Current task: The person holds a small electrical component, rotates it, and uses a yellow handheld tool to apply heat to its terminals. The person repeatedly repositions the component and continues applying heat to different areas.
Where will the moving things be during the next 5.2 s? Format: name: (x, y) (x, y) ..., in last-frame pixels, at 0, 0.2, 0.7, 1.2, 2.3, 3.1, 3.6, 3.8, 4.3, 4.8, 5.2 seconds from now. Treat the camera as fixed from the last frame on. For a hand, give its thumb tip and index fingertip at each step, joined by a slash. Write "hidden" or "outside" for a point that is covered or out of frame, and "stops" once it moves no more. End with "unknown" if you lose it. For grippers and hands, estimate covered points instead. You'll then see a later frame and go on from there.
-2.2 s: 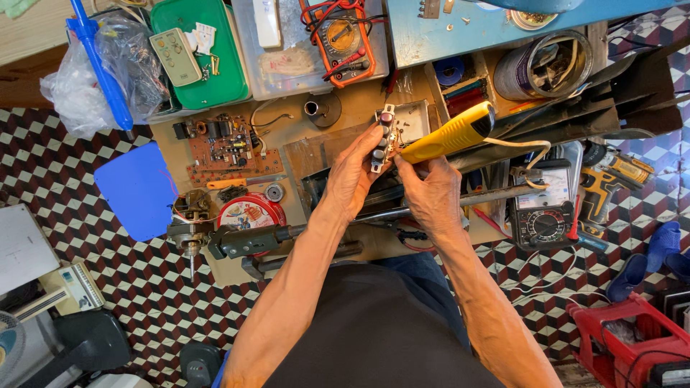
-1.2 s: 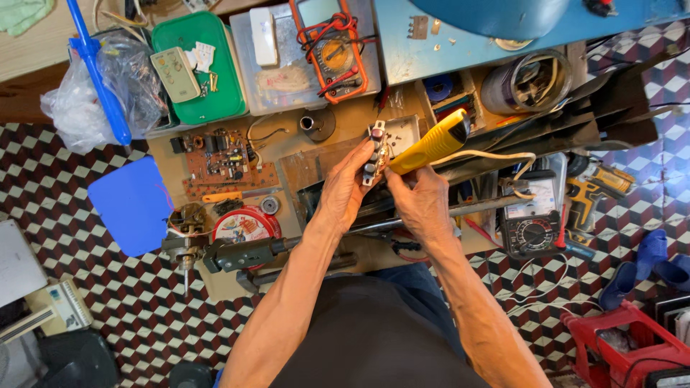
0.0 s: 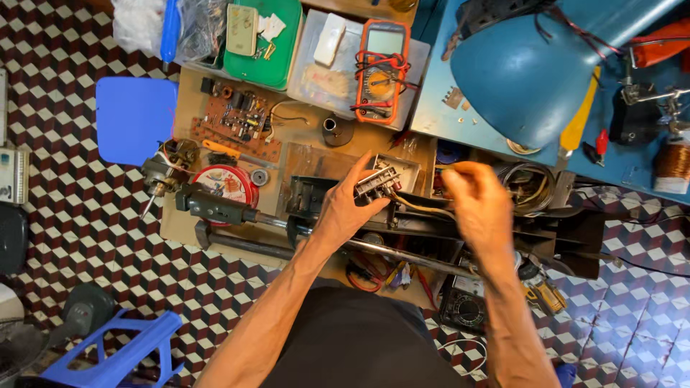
push-button switch assembly with wires: (376, 184) (378, 188) (396, 182) stops
left hand: (387, 203)/(368, 151) (388, 207)/(374, 151) (388, 193)/(383, 163) (386, 193)/(380, 164) (383, 194)/(376, 172) (380, 196)/(377, 170) (367, 184)/(369, 170) (364, 186)/(367, 178) (368, 181)/(371, 173) stops
right hand: (452, 178)/(457, 172) (399, 179)/(396, 172) (420, 175)/(413, 174) (420, 180)/(418, 174) (418, 180)/(413, 177) (416, 189)/(414, 180) (413, 197)/(421, 182) (411, 206)/(421, 191) (414, 203)/(422, 192) (415, 199)/(423, 188) (415, 193)/(420, 183)

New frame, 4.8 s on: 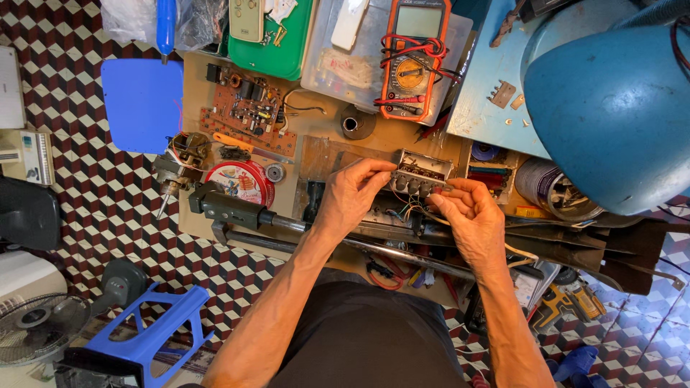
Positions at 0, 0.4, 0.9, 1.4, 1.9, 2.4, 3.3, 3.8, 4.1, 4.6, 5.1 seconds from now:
push-button switch assembly with wires: (417, 183) (416, 180) (415, 180) (417, 181) (415, 183) (415, 192) (412, 191) (410, 196) (413, 193) (412, 191) (414, 180)
left hand: (386, 176)/(391, 165) (386, 175)/(389, 163) (396, 190)/(388, 164) (395, 186)/(387, 167) (396, 192)/(387, 170) (397, 201)/(389, 180) (395, 203)/(387, 180) (393, 206)/(385, 188) (398, 207)/(386, 179) (399, 207)/(385, 172) (409, 194)/(386, 159)
right hand: (439, 198)/(448, 184) (439, 193)/(445, 179) (447, 188)/(445, 179) (455, 183)/(445, 179) (432, 202)/(446, 182) (432, 212)/(448, 193) (430, 213)/(444, 194) (427, 218)/(443, 196) (428, 215)/(443, 198) (428, 212)/(444, 197) (429, 203)/(446, 186)

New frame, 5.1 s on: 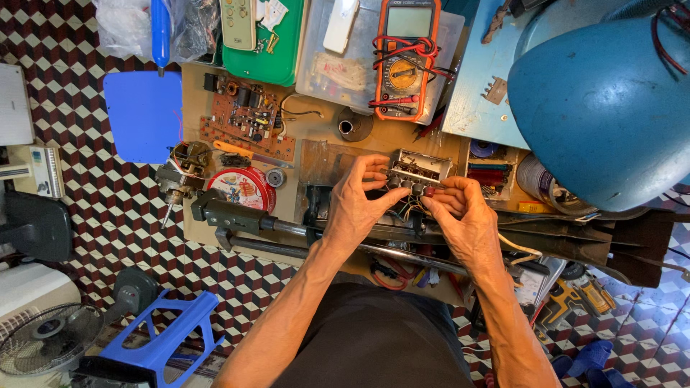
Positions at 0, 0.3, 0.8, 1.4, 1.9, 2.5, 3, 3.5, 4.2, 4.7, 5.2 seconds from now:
left hand: (407, 194)/(384, 160) (404, 191)/(381, 160) (406, 194)/(385, 164) (412, 203)/(387, 163) (414, 194)/(384, 159) (400, 200)/(387, 156) (399, 195)/(387, 158) (395, 196)/(385, 161) (398, 196)/(381, 174) (399, 191)/(386, 167) (392, 182)/(384, 160)
right hand: (428, 203)/(445, 184) (424, 204)/(441, 184) (424, 204)/(441, 185) (426, 202)/(442, 188) (420, 206)/(440, 187) (432, 203)/(447, 189) (432, 204)/(448, 185) (431, 205)/(446, 186) (430, 204)/(444, 186) (431, 200)/(445, 185) (425, 182)/(438, 164)

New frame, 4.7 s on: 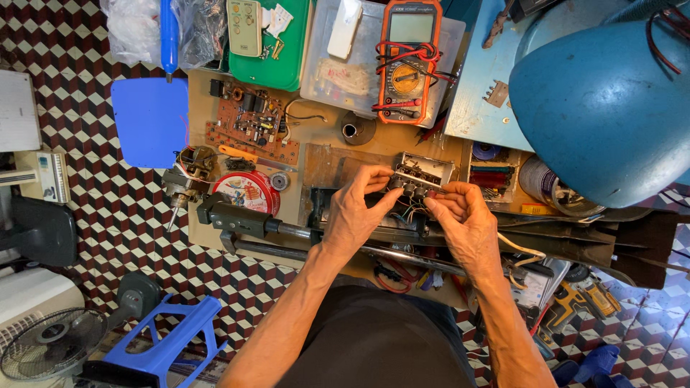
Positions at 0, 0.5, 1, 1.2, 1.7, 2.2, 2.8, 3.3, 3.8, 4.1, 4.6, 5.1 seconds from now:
push-button switch assembly with wires: (415, 182) (410, 174) (396, 169) (401, 165) (416, 169) (425, 166) (397, 172) (394, 172) (393, 176) (391, 175) (391, 176) (398, 188)
left hand: (400, 194)/(386, 170) (393, 186)/(384, 164) (372, 165)/(377, 167) (371, 168)/(380, 156) (395, 156)/(401, 148) (403, 171)/(400, 154) (386, 171)/(385, 163) (382, 174)/(381, 165) (379, 176)/(379, 166) (379, 175)/(379, 165) (379, 175)/(379, 165) (382, 181)/(380, 172)
right hand: (431, 203)/(445, 189) (425, 185)/(438, 168) (418, 156)/(424, 157) (428, 157)/(432, 165) (431, 175)/(433, 154) (417, 177)/(418, 158) (397, 190)/(415, 162) (402, 193)/(414, 161) (400, 198)/(411, 163) (398, 198)/(410, 164) (398, 197)/(409, 162) (392, 203)/(414, 169)

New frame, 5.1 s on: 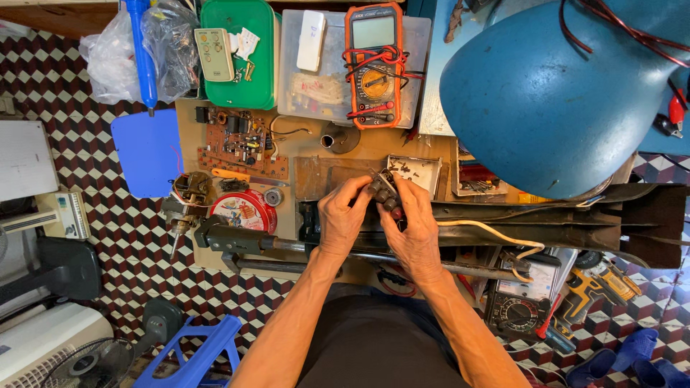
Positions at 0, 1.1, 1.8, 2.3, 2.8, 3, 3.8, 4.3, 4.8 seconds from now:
left hand: (371, 188)/(368, 179) (374, 187)/(372, 180) (373, 187)/(371, 180) (374, 187)/(372, 179) (374, 186)/(372, 179) (375, 188)/(372, 180) (376, 206)/(368, 176) stops
right hand: (383, 209)/(397, 173) (390, 208)/(395, 177) (391, 207)/(394, 176) (392, 207)/(394, 175) (391, 208)/(394, 176) (390, 209)/(405, 179) (407, 203)/(400, 171) stops

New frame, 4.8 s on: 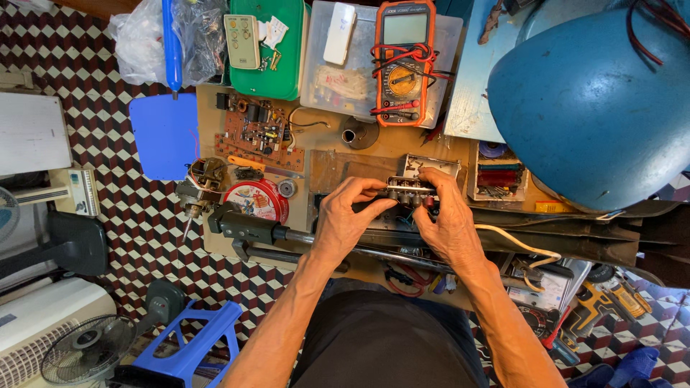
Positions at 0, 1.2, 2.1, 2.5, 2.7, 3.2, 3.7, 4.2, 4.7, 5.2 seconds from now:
push-button switch assembly with wires: (410, 193) (417, 195) (422, 169) (419, 171) (414, 172) (411, 170) (401, 176) (403, 182) (413, 188) (382, 190)
left hand: (392, 205)/(383, 186) (400, 206)/(389, 186) (385, 176)/(387, 154) (388, 162)/(391, 153) (395, 159)/(394, 155) (391, 157)/(391, 155) (385, 166)/(387, 156) (368, 164)/(383, 163) (398, 203)/(404, 193) (374, 184)/(386, 164)
right hand: (421, 206)/(422, 174) (422, 206)/(431, 177) (429, 186)/(435, 167) (424, 189)/(430, 167) (420, 191)/(426, 168) (420, 190)/(425, 166) (409, 197)/(414, 172) (427, 194)/(429, 173) (428, 181)/(434, 154) (668, 163)/(675, 164)

